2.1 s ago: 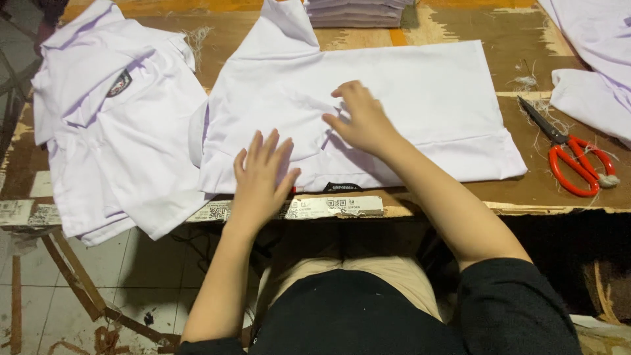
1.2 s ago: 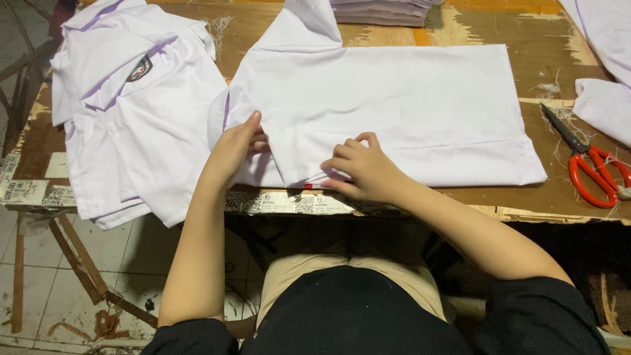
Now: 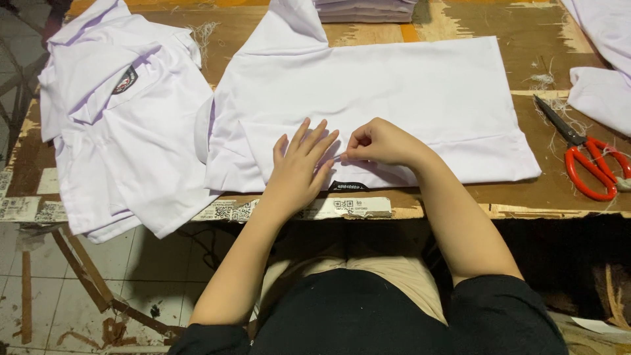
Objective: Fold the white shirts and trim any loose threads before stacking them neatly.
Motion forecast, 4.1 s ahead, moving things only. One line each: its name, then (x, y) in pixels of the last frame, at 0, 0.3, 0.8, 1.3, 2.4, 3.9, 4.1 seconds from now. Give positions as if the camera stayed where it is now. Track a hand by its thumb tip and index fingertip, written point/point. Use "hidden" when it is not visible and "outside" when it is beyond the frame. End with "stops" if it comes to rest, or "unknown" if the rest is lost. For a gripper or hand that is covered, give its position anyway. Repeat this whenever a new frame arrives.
red-handled scissors: (579, 145) (579, 145) (579, 145) (581, 146) (577, 143) (614, 170) (624, 167)
left hand: (330, 163)/(334, 136) (335, 165)/(337, 141) (346, 154)/(346, 153) (340, 153)/(341, 152) stops
right hand: (344, 160)/(352, 163) (353, 155)/(354, 160) (549, 159)/(542, 160) (590, 168)/(610, 152) (581, 163)/(591, 158) (597, 158)/(599, 184) (607, 158)/(609, 182)

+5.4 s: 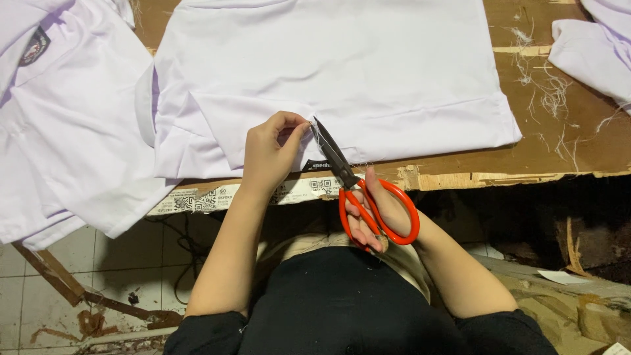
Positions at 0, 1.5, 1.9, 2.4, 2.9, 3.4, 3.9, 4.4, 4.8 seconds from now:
white shirt with red tag and black patch: (330, 79) (329, 84) (329, 84) (329, 84) (329, 84) (329, 84) (337, 80) (317, 83) (317, 85)
red-handled scissors: (353, 185) (550, 201) (622, 206) (619, 190) (553, 122) (552, 108) (565, 110) stops
left hand: (305, 126)/(305, 127) (525, 100)/(529, 101) (599, 50)/(625, 47) (570, 122)/(594, 121) (502, 240)/(509, 217) (441, 192)/(446, 176) (196, 151)/(180, 132) (194, 159)/(183, 139) (193, 157)/(180, 139)
right hand: (376, 165)/(353, 215) (612, 209)/(513, 223) (604, 215)/(578, 214) (552, 200)/(583, 186) (541, 148)/(553, 146) (537, 128)/(563, 119) (455, 155)/(456, 154) (529, 134)/(533, 121) (588, 126)/(606, 105)

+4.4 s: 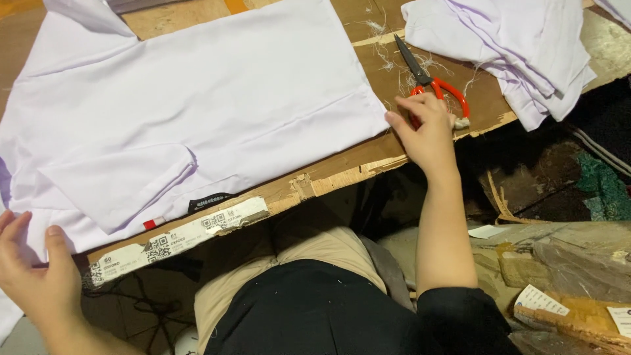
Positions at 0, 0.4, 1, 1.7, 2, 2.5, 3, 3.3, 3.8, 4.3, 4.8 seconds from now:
white shirt with red tag and black patch: (187, 113) (186, 115) (180, 114) (172, 119) (175, 119) (175, 115) (186, 110) (182, 109) (183, 112) (182, 109) (187, 109)
left hand: (51, 231)/(28, 214) (49, 230)/(21, 216) (37, 229)/(9, 219) (19, 243)/outside (26, 243)/(8, 236) (28, 157)/(24, 139) (62, 141)/(53, 159) (50, 142)/(41, 150) (6, 252)/(3, 248) (31, 251)/(22, 246) (15, 243)/(14, 239)
right hand: (392, 112)/(395, 99) (442, 91)/(450, 68) (446, 79)/(435, 75) (378, 118)/(386, 123) (385, 117)/(393, 122) (344, 73)/(352, 63) (350, 74)/(367, 90) (347, 77)/(364, 87) (372, 78)/(385, 92) (375, 84)/(384, 87) (286, 96)/(297, 100)

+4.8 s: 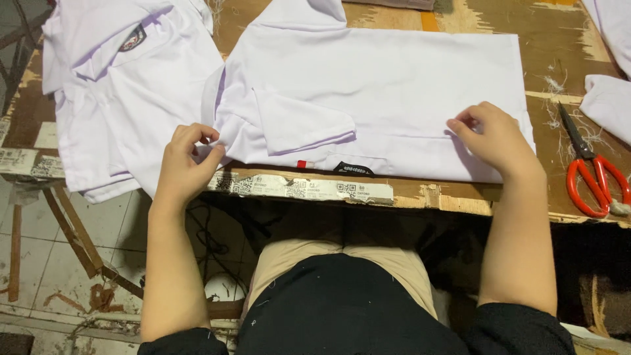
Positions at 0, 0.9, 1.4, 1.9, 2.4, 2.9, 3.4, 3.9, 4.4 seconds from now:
left hand: (219, 148)/(219, 145) (219, 134)/(220, 135) (217, 136)/(217, 137) (216, 140)/(214, 138) (249, 167)/(243, 154) (329, 198)/(319, 157) (349, 200)/(338, 158) (348, 196)/(335, 152) (226, 133)/(215, 123)
right hand: (453, 122)/(457, 129) (529, 167)/(535, 151) (536, 159)/(545, 162) (534, 159)/(535, 163) (514, 155)/(531, 150) (384, 197)/(392, 163) (386, 190)/(391, 154) (444, 163)/(449, 139) (442, 136)/(445, 116)

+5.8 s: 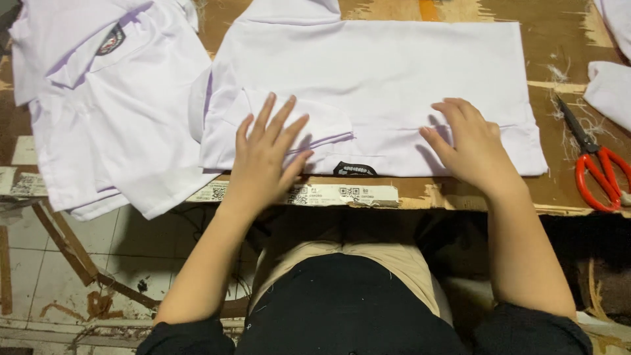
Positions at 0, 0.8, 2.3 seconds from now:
left hand: (306, 151)/(302, 115) (284, 117)/(271, 84) (230, 1)/(228, 3)
right hand: (424, 131)/(433, 111) (541, 128)/(548, 102) (551, 41)/(561, 32)

